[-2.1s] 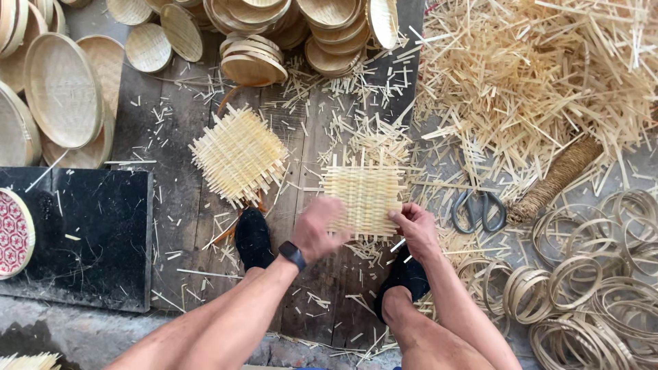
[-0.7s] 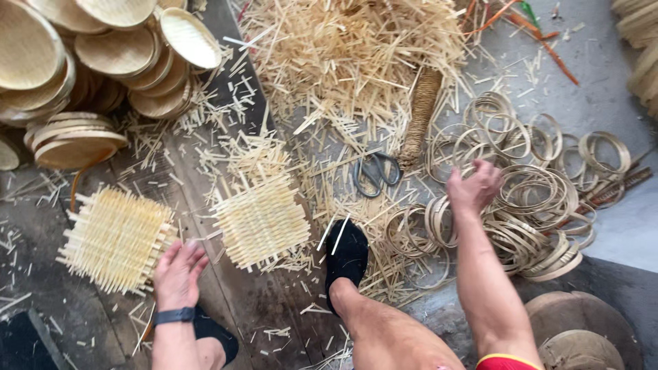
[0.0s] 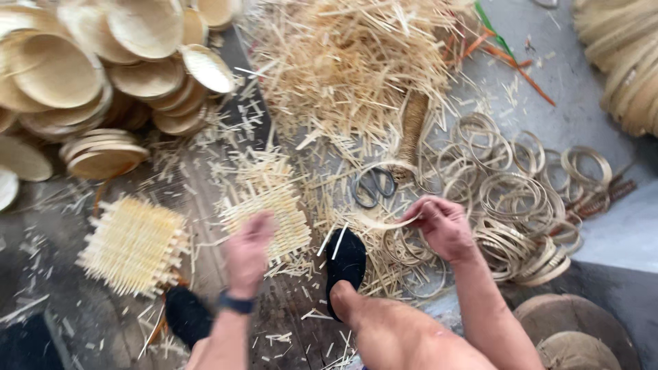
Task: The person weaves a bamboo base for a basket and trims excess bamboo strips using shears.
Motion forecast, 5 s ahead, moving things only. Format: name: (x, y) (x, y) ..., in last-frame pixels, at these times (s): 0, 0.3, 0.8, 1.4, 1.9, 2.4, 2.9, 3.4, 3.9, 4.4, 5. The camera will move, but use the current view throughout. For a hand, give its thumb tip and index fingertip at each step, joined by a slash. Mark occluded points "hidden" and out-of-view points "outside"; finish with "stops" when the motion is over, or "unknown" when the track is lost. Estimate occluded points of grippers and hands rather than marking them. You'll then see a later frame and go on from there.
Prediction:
woven bamboo mat shaped into a small tray: (267, 222) (267, 222) (267, 222) (267, 222) (267, 222) (267, 222) (267, 222) (267, 222) (267, 222) (267, 222) (268, 240)
thin bamboo hoop: (385, 195) (323, 228) (280, 349) (229, 303) (232, 278) (234, 260) (266, 244) stops
left hand: (271, 223)/(270, 213) (272, 232)/(290, 230) (208, 248)/(241, 308) (175, 252)/(221, 265) (186, 258)/(198, 268) (186, 248)/(200, 255) (243, 249)/(238, 245) (243, 246)/(235, 244) (246, 247)/(240, 246) (247, 246)/(242, 243) (257, 222)/(255, 220)
right hand: (427, 205)/(415, 207) (346, 231)/(347, 204) (255, 324)/(231, 319) (203, 330)/(196, 336) (239, 228)/(242, 255) (254, 232)/(256, 239) (285, 229)/(288, 223) (285, 228)/(288, 223) (288, 232)/(290, 226) (289, 233)/(290, 228) (277, 242)/(280, 259)

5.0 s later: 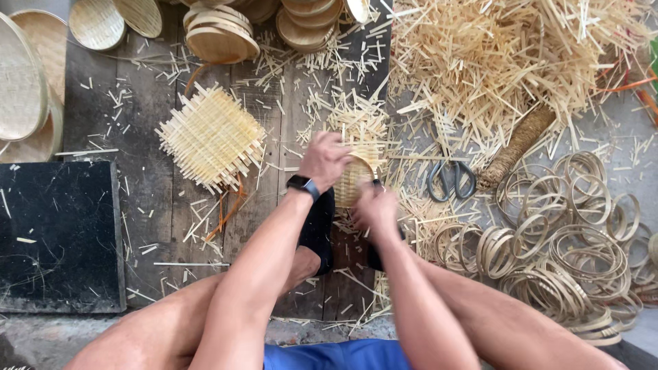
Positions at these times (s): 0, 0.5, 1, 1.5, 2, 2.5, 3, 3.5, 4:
woven bamboo mat shaped into a small tray: (352, 179) (359, 182) (356, 183) (361, 153) (348, 182) (353, 172) (361, 170) stops
round wooden mold with block handle: hidden hidden hidden hidden (347, 182) (353, 173) (361, 173) stops
large metal shears: (449, 171) (449, 171) (449, 171) (449, 171) (443, 176) (438, 189) (463, 220) (458, 204) (405, 185)
left hand: (348, 157)/(345, 155) (359, 151)/(359, 154) (358, 154)/(348, 161) (357, 165)/(350, 155) (352, 190)/(330, 169) (354, 181)/(363, 158) (367, 186)/(362, 159) (371, 182)/(354, 156) (371, 182)/(359, 159)
right hand: (363, 185)/(357, 202) (347, 206)/(346, 219) (375, 170)/(378, 178) (497, 147)/(513, 148) (438, 196)/(460, 177) (421, 206)/(437, 197) (469, 233)/(484, 228) (443, 204)/(455, 196) (424, 196)/(435, 197)

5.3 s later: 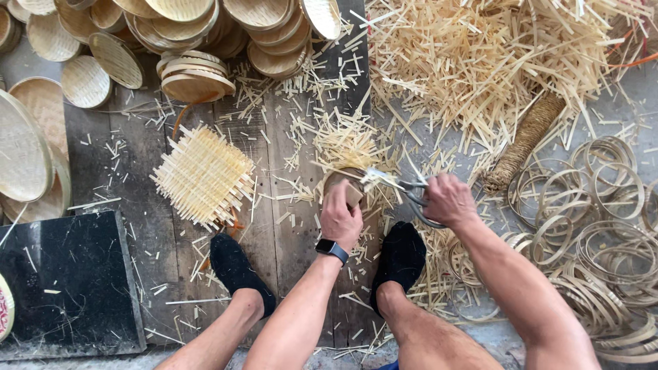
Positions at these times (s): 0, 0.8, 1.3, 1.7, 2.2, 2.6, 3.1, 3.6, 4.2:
woven bamboo mat shaped into a small tray: (347, 189) (347, 190) (347, 192) (345, 193) (348, 197) (346, 199) (350, 203) (356, 215) (355, 215)
round wooden mold with block handle: (347, 191) (346, 193) (346, 194) (344, 194) (348, 198) (347, 201) (351, 204) (357, 216) (356, 216)
large metal shears: (405, 189) (397, 184) (399, 186) (393, 185) (398, 187) (391, 185) (438, 172) stops
left hand: (354, 203)/(345, 180) (353, 206)/(355, 184) (346, 208)/(351, 186) (342, 213)/(352, 190) (347, 210)/(360, 196) (340, 211)/(359, 205) (343, 190)/(329, 179) (343, 200)/(339, 193) (342, 202)/(337, 196)
right hand: (420, 192)/(437, 188) (417, 188)/(429, 183) (420, 190)/(432, 186) (418, 192)/(429, 186) (424, 193)/(435, 187) (416, 192)/(428, 187) (408, 197)/(416, 185) (376, 202)/(377, 200) (374, 200)/(376, 200)

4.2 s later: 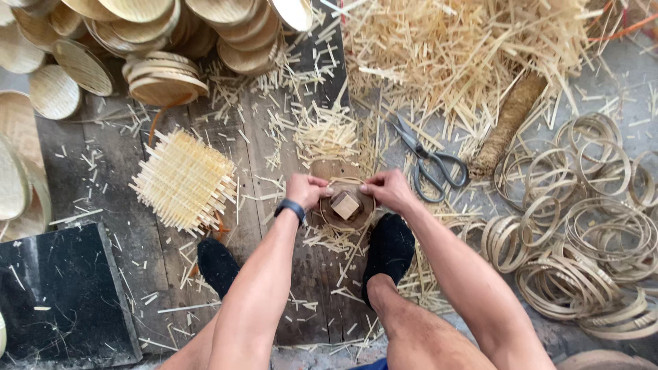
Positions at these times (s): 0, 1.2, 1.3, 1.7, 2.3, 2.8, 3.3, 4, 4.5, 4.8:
woven bamboo mat shaped into a small tray: (345, 205) (342, 211) (342, 211) (340, 201) (316, 208) outside outside stops
round wooden mold with block handle: (345, 206) (341, 225) (342, 225) (344, 215) (356, 208) (360, 205) (329, 203) (330, 195) hidden hidden
square woven bamboo mat: (185, 181) (185, 181) (185, 181) (185, 181) (185, 181) (185, 181) (185, 181) (175, 169) (335, 198) (331, 203)
left hand: (331, 192)/(327, 187) (339, 214)/(342, 200) (339, 212)/(341, 202) (336, 207)/(333, 196) (303, 178)/(308, 181) (261, 109)/(270, 117) (302, 193)/(298, 187) (183, 185)/(181, 181) (308, 237)/(319, 228) (327, 215)/(314, 194)
right hand: (362, 188)/(365, 188) (355, 212)/(348, 203) (354, 213)/(347, 204) (356, 206)/(370, 190) (367, 207)/(364, 206) (370, 201)/(365, 203) (341, 203)/(342, 207) (358, 198)/(354, 206) (373, 192)/(366, 194) (359, 226)/(362, 227)

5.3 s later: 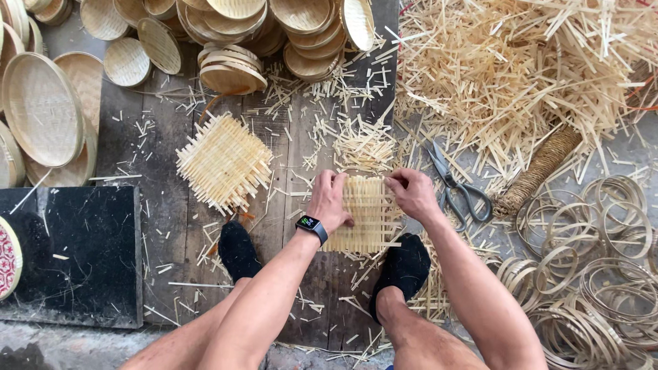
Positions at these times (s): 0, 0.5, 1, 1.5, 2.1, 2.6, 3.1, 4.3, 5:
thin bamboo hoop: hidden hidden hidden hidden hidden hidden hidden (452, 230) outside
left hand: (351, 219)/(342, 176) (355, 223)/(346, 181) (356, 220)/(345, 181) (330, 212)/(322, 207) (330, 213)/(326, 207) (328, 212)/(322, 206) (347, 239)/(341, 231) (405, 211)/(415, 220) (378, 269)/(397, 339)
right hand: (386, 181)/(387, 181) (386, 181)/(388, 183) (388, 186)/(391, 184) (379, 219)/(381, 219) (377, 212)/(378, 202) (376, 211)/(384, 200) (376, 208)/(385, 199) (466, 288)/(459, 280) (394, 368)/(396, 357)

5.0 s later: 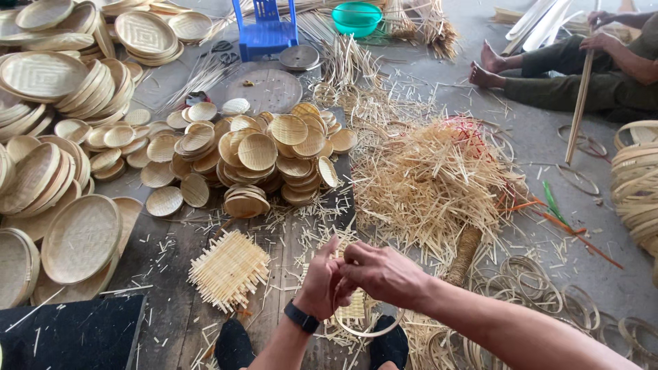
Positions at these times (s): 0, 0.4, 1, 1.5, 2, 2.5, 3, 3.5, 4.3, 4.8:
square woven bamboo mat: (347, 302) (347, 302) (347, 302) (347, 302) (347, 302) (347, 302) (347, 302) (347, 302) (347, 302) (335, 287)
thin bamboo hoop: (368, 306) (357, 319) (326, 265) (327, 277) (326, 277) (326, 286) (326, 286) (328, 291) (329, 292) (334, 291)
left hand: (333, 236)/(346, 268) (308, 247)/(319, 284) (297, 236)/(301, 245) (314, 249)/(303, 260) (306, 270)/(305, 269) (308, 285)/(306, 283) (308, 287)/(304, 283) (309, 292)/(306, 288) (311, 292)/(307, 289) (332, 268)/(330, 267)
right hand: (346, 278)/(346, 274) (333, 289)/(328, 275) (356, 233)/(344, 247) (340, 246)/(358, 261) (346, 268)/(348, 267) (345, 281)/(348, 278) (344, 281)/(348, 279) (347, 285)/(349, 283) (347, 285)/(349, 283) (328, 310)/(328, 322)

